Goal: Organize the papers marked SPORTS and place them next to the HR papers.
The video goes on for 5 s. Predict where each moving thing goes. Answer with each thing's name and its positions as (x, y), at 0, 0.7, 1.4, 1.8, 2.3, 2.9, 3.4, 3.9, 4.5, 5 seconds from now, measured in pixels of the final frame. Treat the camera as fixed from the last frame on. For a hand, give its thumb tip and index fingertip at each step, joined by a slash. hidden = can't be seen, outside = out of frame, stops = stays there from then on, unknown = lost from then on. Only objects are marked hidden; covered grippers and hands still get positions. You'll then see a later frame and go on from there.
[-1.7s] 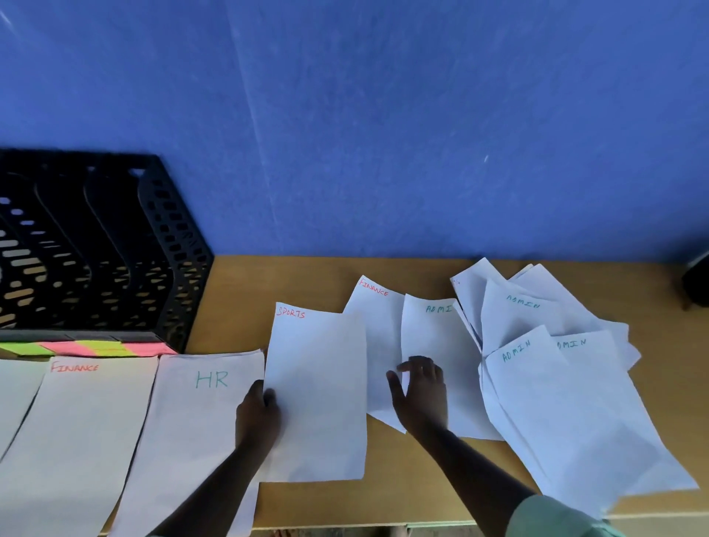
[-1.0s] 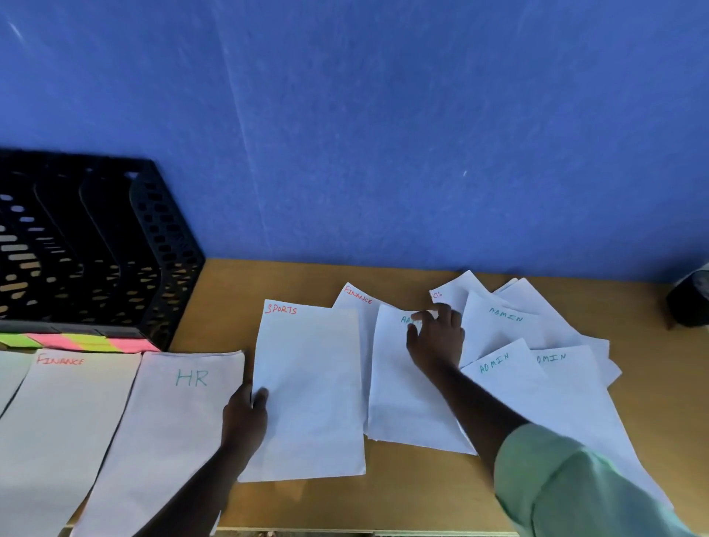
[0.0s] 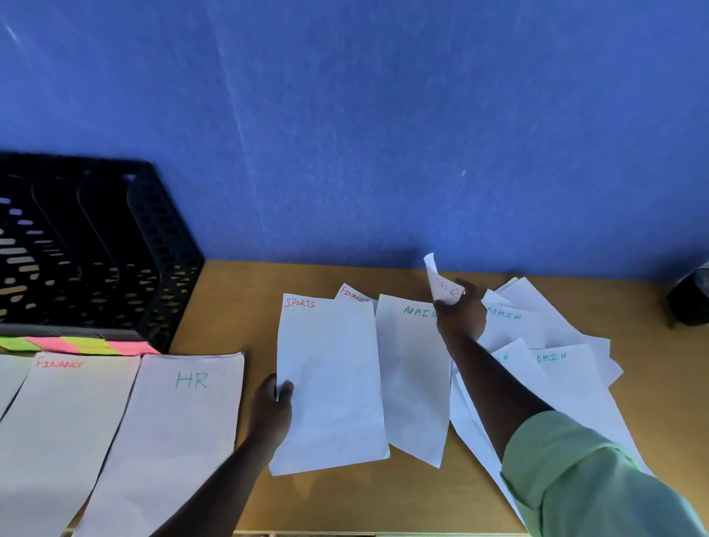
white papers marked SPORTS: (330, 384) (304, 356) (336, 367) (352, 347) (363, 340) (319, 346) (162, 379) outside outside outside
white sheet marked SPORTS: (445, 288) (317, 309) (331, 365) hidden hidden hidden hidden hidden hidden hidden
left hand: (287, 381)/(293, 386) (281, 359)/(288, 341) (301, 366)/(305, 351) (314, 363)/(309, 342) (317, 359)/(316, 356) (260, 348)/(266, 337) (54, 386)/(67, 384) outside outside (23, 402)/(37, 386)
right hand: (439, 301)/(456, 290) (338, 294)/(333, 301) (361, 312)/(374, 309) (387, 353)/(385, 344) (403, 361)/(401, 340) (356, 344)/(358, 335) (163, 392)/(157, 385) outside outside (86, 396)/(96, 388)

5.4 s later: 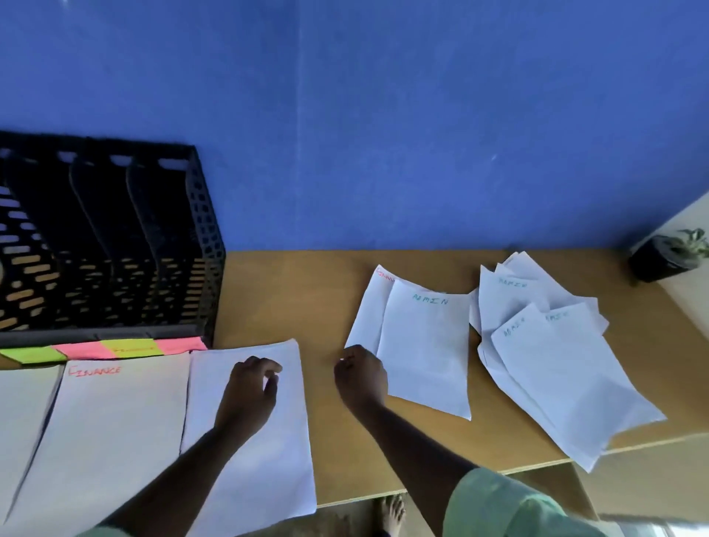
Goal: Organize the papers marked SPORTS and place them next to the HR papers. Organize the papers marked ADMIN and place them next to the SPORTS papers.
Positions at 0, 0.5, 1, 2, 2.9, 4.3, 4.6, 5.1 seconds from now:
white papers marked FINANCE: (370, 316) (372, 331) (391, 361) (351, 288) (356, 328) (385, 295) (396, 295) (393, 296)
white sheet marked FINANCE: (474, 308) (474, 308) (474, 308) (478, 294) (412, 342) (388, 294) hidden hidden
white papers marked ADMIN: (425, 347) (411, 349) (419, 319) stops
left hand: (276, 380)/(287, 373) (370, 364)/(351, 347) (363, 393)/(366, 396) (340, 334)/(339, 317) (373, 368)/(368, 349) (358, 303)/(356, 289) (372, 293)/(371, 284) (363, 281)/(355, 276)
right hand: (349, 367)/(344, 358) (432, 404)/(429, 367) (449, 358)/(435, 346) (471, 313)/(477, 302) (383, 302)/(383, 284) (421, 296)/(423, 295) (426, 303)/(441, 289) (432, 296)/(437, 293)

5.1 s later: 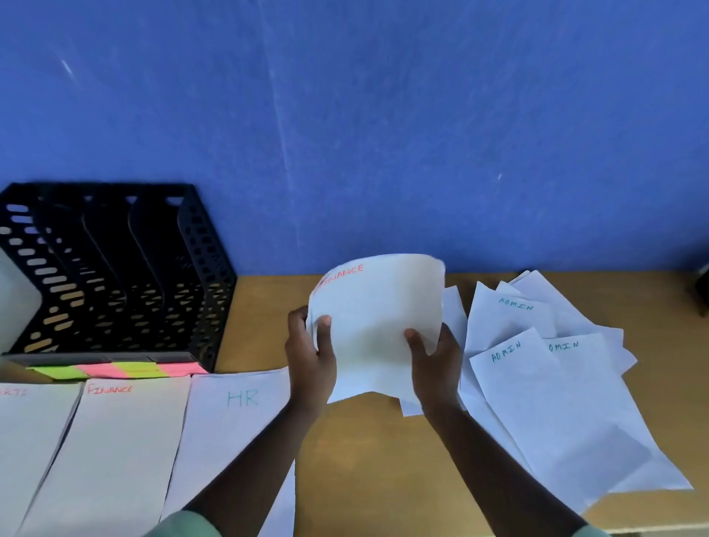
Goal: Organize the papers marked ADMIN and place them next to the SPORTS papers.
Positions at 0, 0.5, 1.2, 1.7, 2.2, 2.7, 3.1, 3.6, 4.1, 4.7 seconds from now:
white papers marked FINANCE: (374, 329) (288, 385) (168, 448) (131, 477) (121, 475) (126, 460) (126, 460) (126, 460) hidden hidden
white papers marked ADMIN: (452, 321) (452, 321) (452, 321) (452, 321) (452, 321) (452, 321) (452, 321) (452, 321) (554, 341) (569, 368)
white sheet marked ADMIN: (552, 415) (552, 415) (552, 415) (552, 415) (552, 415) (552, 415) (552, 415) (552, 415) (535, 405) (560, 390)
left hand: (325, 317)/(318, 311) (216, 377)/(216, 373) (79, 458)/(83, 447) (41, 468)/(42, 477) (17, 475)/(33, 467) (97, 446)/(109, 442) (213, 419)/(222, 410) (358, 398)/(361, 390) (422, 396)/(398, 380) (393, 430)/(394, 413)
right hand: (410, 330)/(416, 328) (312, 388)/(308, 370) (185, 416)/(184, 425) (167, 472)/(170, 486) (157, 472)/(159, 481) (200, 443)/(201, 452) (308, 421)/(302, 422) (453, 399)/(448, 393) (499, 432)/(513, 394) (520, 391)/(542, 371)

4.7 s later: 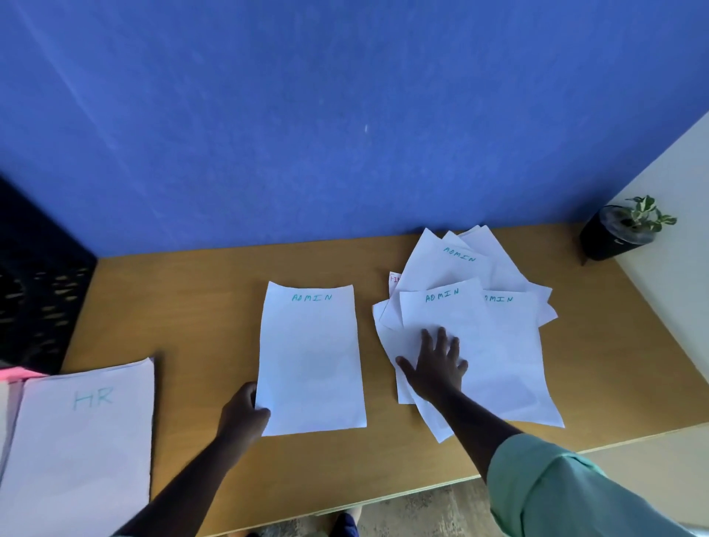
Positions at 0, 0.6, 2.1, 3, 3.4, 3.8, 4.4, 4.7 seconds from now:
white papers marked ADMIN: (311, 359) (289, 380) (309, 380) (313, 379) (308, 394) (309, 376) (309, 383) (314, 375)
white sheet marked ADMIN: (449, 349) (358, 371) hidden hidden hidden hidden hidden hidden
white sheet marked ADMIN: (515, 357) (515, 357) (335, 365) (316, 376) hidden hidden hidden hidden
white sheet marked ADMIN: (443, 271) (443, 271) (443, 271) (432, 302) (325, 331) (295, 365) (298, 373) hidden
white sheet marked ADMIN: (390, 327) (390, 327) (390, 327) (390, 327) (390, 327) (390, 327) (423, 361) (334, 365)
left hand: (265, 410)/(269, 392) (289, 409)/(277, 385) (276, 360)/(287, 370) (260, 405)/(272, 391) (259, 378)/(264, 401) (269, 395)/(263, 388) (265, 400)/(261, 386) (274, 353)/(284, 366)
right hand: (402, 355)/(426, 333) (320, 349)/(324, 359) (304, 367)/(304, 374) (419, 347)/(411, 333) (349, 412)/(336, 405) (343, 384)/(347, 376) (376, 349)/(378, 358) (294, 347)/(297, 359)

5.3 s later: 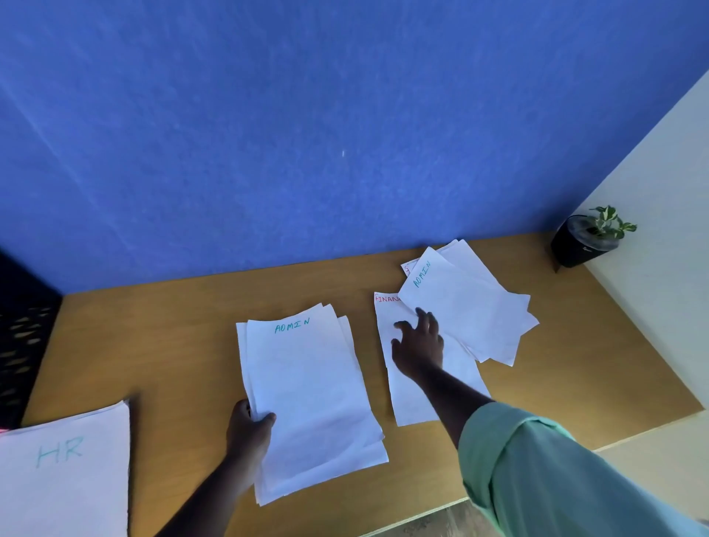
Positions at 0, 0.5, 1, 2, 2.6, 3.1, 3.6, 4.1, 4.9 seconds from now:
white papers marked ADMIN: (311, 401) (311, 401) (301, 405) (299, 378) (282, 343) (280, 325) (249, 362) (268, 362) (266, 367)
white sheet marked ADMIN: (312, 393) (323, 381) hidden hidden hidden hidden hidden hidden hidden
white sheet marked ADMIN: (465, 304) (465, 310) (336, 408) (300, 381) hidden hidden hidden hidden hidden
left hand: (272, 416)/(264, 406) (265, 420)/(263, 409) (263, 415)/(256, 406) (266, 396)/(262, 377) (240, 350)/(226, 341) (269, 339)/(242, 344) (207, 349)/(224, 338) (200, 363)/(165, 347) (202, 395)/(194, 386)
right hand: (398, 339)/(398, 326) (413, 320)/(416, 305) (291, 362)/(287, 351) (334, 369)/(343, 357) (320, 343)/(328, 322) (308, 340)/(317, 326) (326, 323)/(355, 277) (339, 348)/(347, 342) (335, 377)/(331, 365)

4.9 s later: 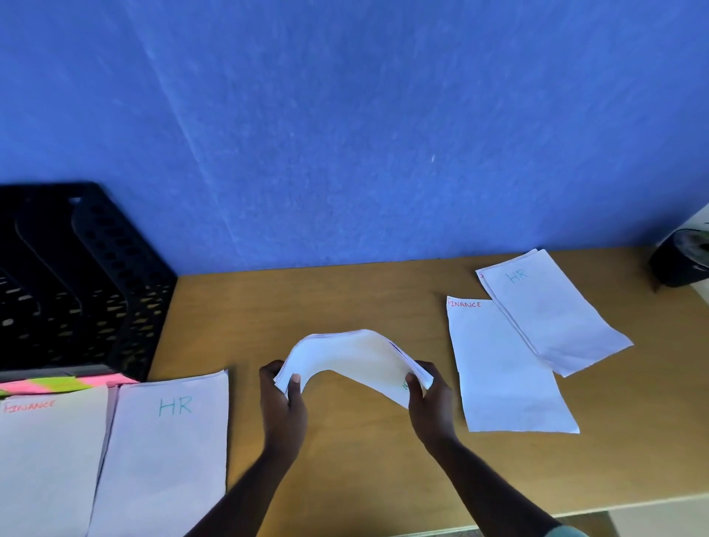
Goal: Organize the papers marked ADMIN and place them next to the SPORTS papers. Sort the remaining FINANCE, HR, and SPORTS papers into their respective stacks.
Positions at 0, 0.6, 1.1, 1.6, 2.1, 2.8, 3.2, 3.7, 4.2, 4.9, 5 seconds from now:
white papers marked ADMIN: (352, 354) (366, 342) (364, 355) (355, 333) (336, 381) (290, 448) (285, 451) (295, 442) stops
white sheet marked FINANCE: (504, 369) (504, 369) (504, 369) (504, 369) (504, 369) (504, 369) (504, 369) (504, 369) (495, 367) (438, 391) (436, 388)
left hand: (294, 373)/(288, 364) (322, 371)/(318, 349) (322, 337)/(318, 317) (316, 363)/(315, 341) (283, 366)/(285, 368) (246, 439)/(233, 438) (239, 427)/(231, 413) (301, 407)/(303, 404) (423, 404)/(416, 397) (415, 398)/(412, 385) (414, 396)/(410, 383)
right hand: (412, 374)/(409, 362) (392, 360)/(395, 348) (405, 350)/(404, 340) (388, 363)/(383, 341) (381, 377)/(380, 378) (337, 432)/(338, 438) (334, 434)/(346, 422) (412, 397)/(418, 384) (467, 417)/(475, 394) (534, 360)/(535, 337) (544, 364)/(539, 341)

